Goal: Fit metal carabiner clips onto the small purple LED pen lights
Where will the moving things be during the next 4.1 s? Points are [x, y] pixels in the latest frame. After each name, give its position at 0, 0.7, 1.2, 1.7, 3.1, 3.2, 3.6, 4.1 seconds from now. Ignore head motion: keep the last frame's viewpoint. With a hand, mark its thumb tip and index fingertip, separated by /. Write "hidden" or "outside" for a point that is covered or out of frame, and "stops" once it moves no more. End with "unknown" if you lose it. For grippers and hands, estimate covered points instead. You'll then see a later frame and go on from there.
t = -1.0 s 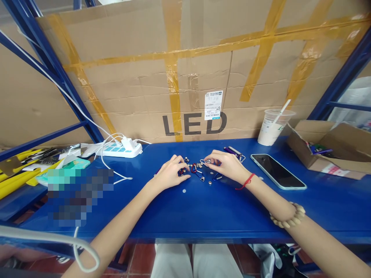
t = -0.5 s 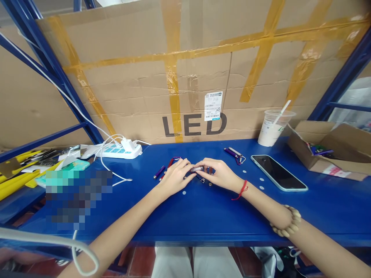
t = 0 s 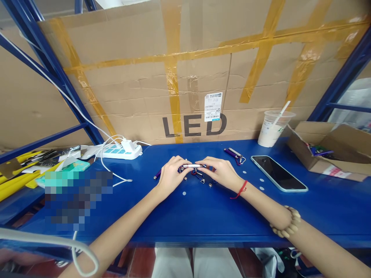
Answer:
purple LED pen light with clip: [198, 166] [207, 169] [207, 170] [208, 169] [202, 168] [202, 168] [201, 171] hidden
right hand: [200, 168]/[195, 164] [200, 170]/[195, 168] [201, 173]/[199, 173] [203, 171]/[199, 169] [200, 170]/[195, 169] [199, 171]/[194, 169] [198, 173]/[194, 169] [203, 170]/[200, 166]

